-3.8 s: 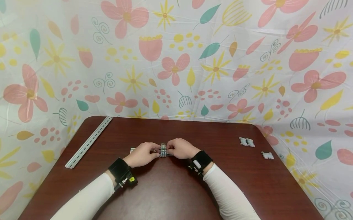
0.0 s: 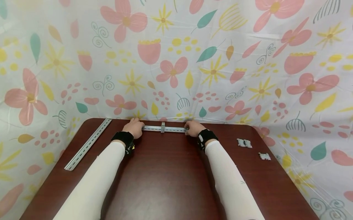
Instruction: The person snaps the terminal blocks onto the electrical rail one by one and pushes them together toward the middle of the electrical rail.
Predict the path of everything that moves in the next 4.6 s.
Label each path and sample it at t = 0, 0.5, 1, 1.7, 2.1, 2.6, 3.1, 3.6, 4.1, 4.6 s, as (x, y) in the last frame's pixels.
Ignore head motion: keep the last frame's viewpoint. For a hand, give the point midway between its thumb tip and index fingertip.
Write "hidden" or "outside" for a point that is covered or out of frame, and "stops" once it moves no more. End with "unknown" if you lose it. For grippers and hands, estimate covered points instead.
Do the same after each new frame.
slotted metal DIN rail: (90, 142) (90, 142) (90, 142) (90, 142) (90, 142) (90, 143) (90, 143) (89, 144) (87, 146) (97, 144)
left hand: (147, 128) (147, 127) (142, 127) (106, 136) (99, 143) (94, 146) (95, 147) (90, 151) (87, 153) (93, 154)
right hand: (190, 131) (190, 130) (190, 129) (191, 128) (191, 128) (191, 128) (174, 125) (150, 131) (134, 139) (129, 139)

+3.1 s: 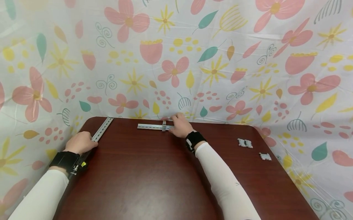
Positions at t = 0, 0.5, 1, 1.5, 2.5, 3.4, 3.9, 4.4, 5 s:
slotted metal DIN rail: (92, 141) (92, 142) (90, 144) (99, 142) (129, 147) (152, 155) (159, 158) (161, 160) (161, 161)
left hand: (97, 145) (92, 149) (89, 151) (96, 151) (123, 155) (139, 159) (142, 161) stops
right hand: (175, 124) (151, 130) (136, 137) (130, 138) (151, 141) (175, 157) (184, 160) (188, 164) (189, 165)

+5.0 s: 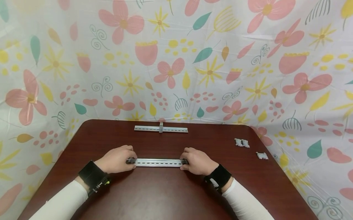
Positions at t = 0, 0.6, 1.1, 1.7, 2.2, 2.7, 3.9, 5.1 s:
gray terminal block: (262, 156) (262, 156) (262, 156) hidden hidden hidden hidden (237, 141)
right hand: (186, 166) (195, 156) (226, 140) (255, 146) (263, 152) (262, 155) (265, 157) (241, 143)

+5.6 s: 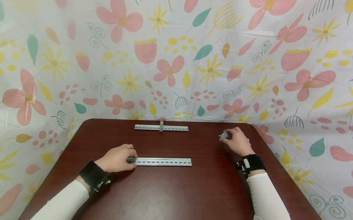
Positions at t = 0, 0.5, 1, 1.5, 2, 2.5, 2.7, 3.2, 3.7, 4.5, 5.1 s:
gray terminal block: (224, 135) (210, 134) (198, 131) (184, 129) (172, 132) (162, 140) (159, 142) stops
left hand: (141, 163) (141, 163) (142, 161) (145, 145) (155, 139) (160, 141) (160, 143) stops
right hand: (229, 136) (215, 134) (203, 132) (189, 129) (176, 133) (166, 141) (163, 143) (161, 145) (161, 142) (164, 144) (165, 146)

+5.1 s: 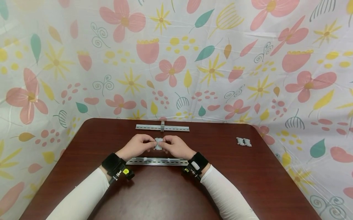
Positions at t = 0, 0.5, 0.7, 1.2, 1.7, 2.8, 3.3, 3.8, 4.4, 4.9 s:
gray terminal block: (158, 144) (160, 144) (161, 144) (160, 148) (158, 154) hidden hidden hidden hidden hidden
left hand: (162, 145) (157, 147) (156, 153) (154, 162) stops
right hand: (166, 146) (168, 146) (168, 146) (169, 146) (164, 150) (162, 158) (162, 161) stops

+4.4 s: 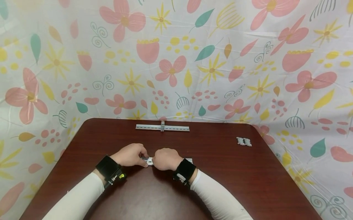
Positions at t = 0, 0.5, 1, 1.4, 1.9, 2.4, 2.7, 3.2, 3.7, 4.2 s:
right hand: (163, 164) (162, 163) (169, 155) (189, 142) (209, 135) (229, 132) (236, 132) (243, 135) (242, 139) (242, 141)

